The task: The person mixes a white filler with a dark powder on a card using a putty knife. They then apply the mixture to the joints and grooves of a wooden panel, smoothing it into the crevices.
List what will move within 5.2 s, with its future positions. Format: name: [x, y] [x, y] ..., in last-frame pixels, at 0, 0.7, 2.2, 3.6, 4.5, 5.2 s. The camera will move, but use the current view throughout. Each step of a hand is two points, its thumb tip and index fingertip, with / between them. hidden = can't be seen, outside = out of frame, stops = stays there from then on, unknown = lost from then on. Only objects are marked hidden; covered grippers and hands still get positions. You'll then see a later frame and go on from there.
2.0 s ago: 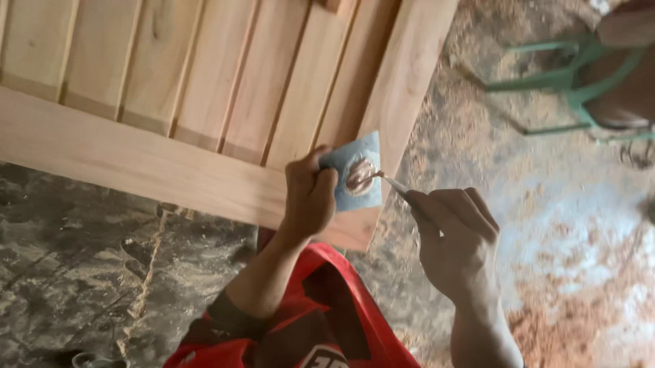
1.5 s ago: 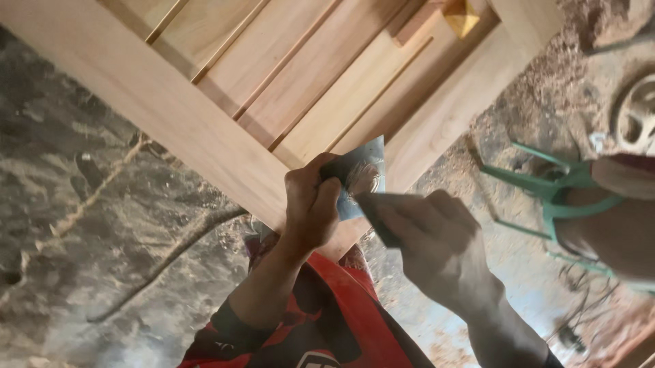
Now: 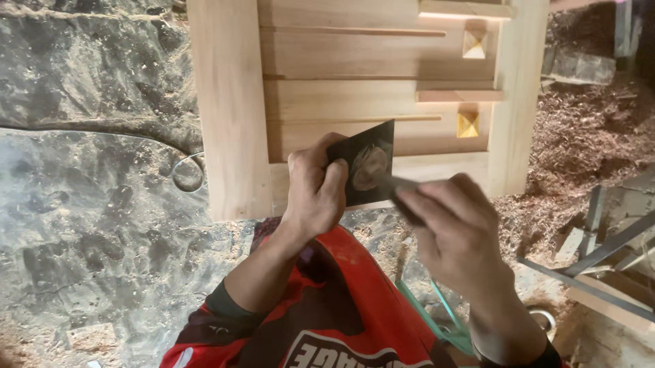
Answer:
metal plate with filler blob: [365, 165] [303, 127] [338, 71] [476, 133] outside [540, 158]
flat metal putty scraper: [404, 198] [372, 124] [403, 69] [552, 186] outside [625, 100]
left hand: [337, 159]/[351, 146] [264, 124]/[287, 118] [306, 82]/[315, 74] [460, 122]/[471, 117] [648, 133]/[631, 116] [532, 176]/[516, 164]
right hand: [415, 204]/[402, 190] [371, 149]/[353, 128] [408, 78]/[414, 45] [553, 182]/[545, 173] outside [629, 96]/[621, 91]

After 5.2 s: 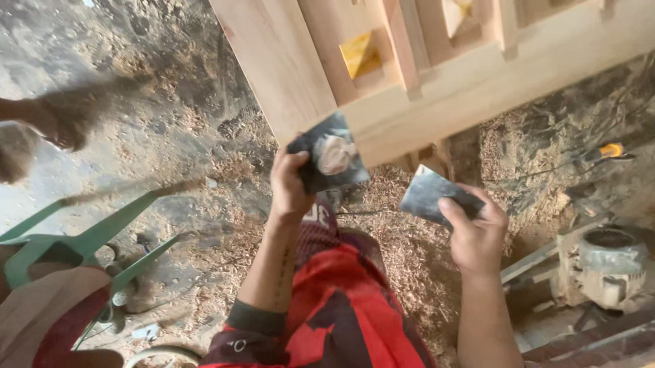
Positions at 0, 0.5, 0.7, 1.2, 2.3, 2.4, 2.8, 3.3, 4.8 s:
metal plate with filler blob: [330, 154] [292, 19] [297, 22] [299, 27] [298, 24] [307, 9] [298, 2] outside [355, 9]
flat metal putty scraper: [438, 198] [378, 37] [381, 34] [378, 34] [386, 97] [384, 110] [395, 107] [378, 105] [383, 34]
left hand: [301, 151]/[310, 130] [256, 21]/[276, 16] [260, 22]/[280, 24] [262, 25]/[281, 27] [269, 5]/outside outside outside outside outside
right hand: [445, 199]/[447, 187] [393, 43]/[378, 26] [396, 48]/[373, 31] [394, 42]/[371, 28] [396, 97]/[395, 85] [394, 110]/[389, 99] [431, 112]/[394, 100] [410, 107]/[376, 99] [400, 46]/[391, 35]

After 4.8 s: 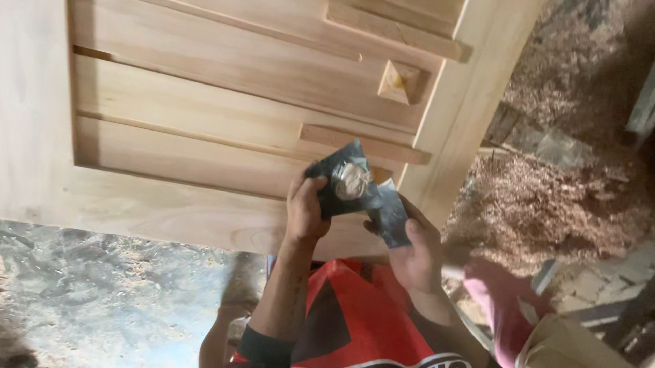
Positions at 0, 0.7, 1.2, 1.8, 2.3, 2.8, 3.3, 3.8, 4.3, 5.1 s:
metal plate with filler blob: [346, 181] [269, 158] [253, 156] [197, 146] [184, 154] [181, 154] [175, 152] [176, 153] [178, 153] [265, 197]
flat metal putty scraper: [390, 213] [319, 185] [279, 212] [375, 199] [369, 194] [374, 197] [366, 192] [365, 197] [369, 222] [392, 197]
left hand: [320, 179]/[326, 161] [249, 146]/[253, 148] [228, 149]/[236, 152] [186, 119]/[208, 125] [175, 124]/[193, 129] [172, 123]/[188, 130] [169, 123]/[184, 129] [167, 124]/[182, 131] [169, 123]/[193, 130] [246, 192]/[257, 170]
right hand: [412, 223]/[390, 194] [308, 212]/[311, 184] [285, 222]/[285, 205] [377, 204]/[377, 198] [365, 198]/[369, 194] [375, 203]/[376, 197] [359, 203]/[367, 196] [367, 200]/[368, 195] [359, 229]/[375, 210] [392, 211]/[391, 190]

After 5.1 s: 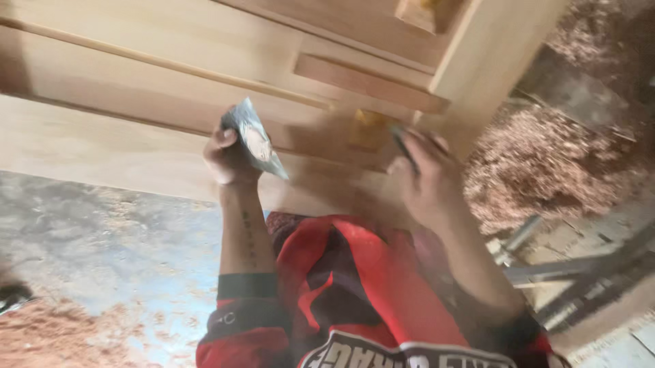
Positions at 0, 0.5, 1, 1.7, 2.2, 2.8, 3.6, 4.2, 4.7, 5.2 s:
metal plate with filler blob: [253, 140] [311, 178] [308, 177] [308, 174] [353, 139] [361, 151] [326, 137] [339, 189] [345, 153] [347, 159]
flat metal putty scraper: [405, 146] [401, 142] [398, 135] [373, 138] [400, 170] [446, 184] [443, 204] [471, 129] [386, 128] [386, 119]
left hand: [230, 134]/[242, 106] [289, 162]/[307, 152] [290, 160]/[308, 153] [289, 159]/[308, 152] [324, 132]/[331, 117] [337, 138]/[344, 133] [296, 135]/[300, 111] [326, 199]/[316, 178] [325, 175]/[315, 150] [325, 178]/[315, 157]
right hand: [404, 163]/[405, 138] [381, 169]/[381, 136] [381, 157]/[382, 127] [378, 157]/[376, 138] [411, 181]/[399, 153] [438, 212]/[438, 186] [460, 212]/[441, 197] [489, 121]/[461, 115] [410, 151]/[382, 148] [405, 141]/[381, 140]

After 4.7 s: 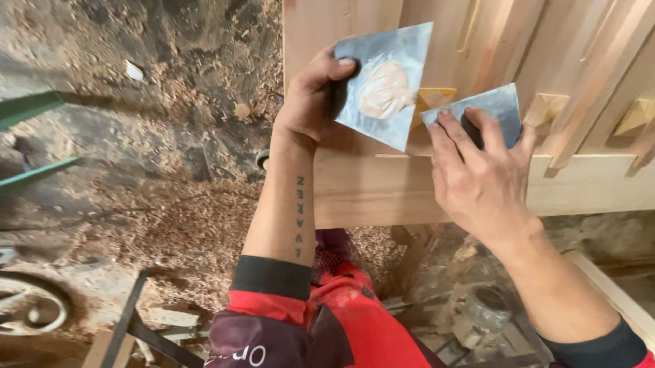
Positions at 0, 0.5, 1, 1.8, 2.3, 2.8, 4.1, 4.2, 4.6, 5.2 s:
metal plate with filler blob: [381, 86] [393, 87] [396, 88] [368, 90] [338, 106] [339, 140] [336, 144] [342, 143] [349, 132] [351, 132]
flat metal putty scraper: [477, 119] [473, 116] [477, 125] [462, 187] [541, 138] outside [540, 9] outside [565, 43] [562, 47]
left hand: [343, 64]/[363, 41] [352, 63]/[373, 40] [355, 64]/[377, 43] [338, 66]/[356, 44] [317, 71]/[341, 60] [315, 106]/[334, 104] [317, 109]/[336, 103] [321, 105]/[340, 104] [327, 99]/[347, 100] [328, 97]/[347, 95]
right hand: [438, 160]/[435, 126] [432, 151]/[427, 124] [435, 158]/[431, 129] [473, 204]/[465, 178] [541, 142]/[541, 115] [536, 16]/outside [535, 39]/[541, 13] [543, 27]/[543, 1] [600, 21]/[577, 18] [604, 13]/[578, 19]

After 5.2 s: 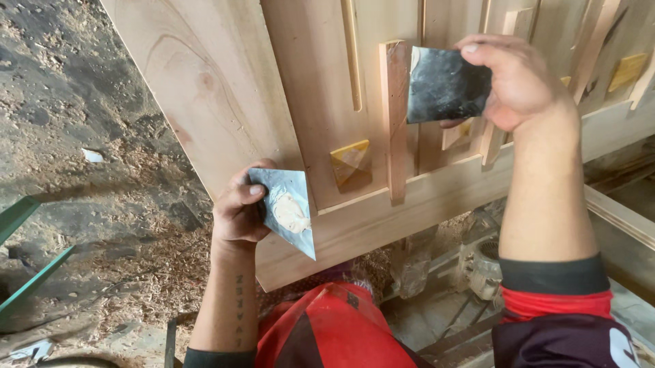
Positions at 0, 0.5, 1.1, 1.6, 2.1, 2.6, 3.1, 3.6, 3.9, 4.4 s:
metal plate with filler blob: [287, 210] [288, 210] [290, 208] [329, 187] [354, 201] [319, 179] [293, 195] [296, 197] stops
flat metal putty scraper: [447, 85] [422, 116] [414, 137] [386, 203] [419, 214] [429, 175] [424, 144] [412, 120] [424, 120] [391, 136]
left hand: [255, 189]/[274, 176] [257, 190]/[276, 177] [261, 186]/[275, 174] [294, 184]/[300, 173] [330, 198]/[338, 185] [290, 178]/[294, 170] [263, 178]/[275, 167] stops
right hand: [472, 52]/[452, 59] [389, 141]/[392, 118] [418, 152]/[412, 123] [383, 243]/[381, 211] [407, 247]/[402, 222] [429, 195]/[427, 171] [405, 166]/[405, 140] [422, 141]/[417, 117] [397, 133]/[397, 114] [407, 151]/[392, 130]

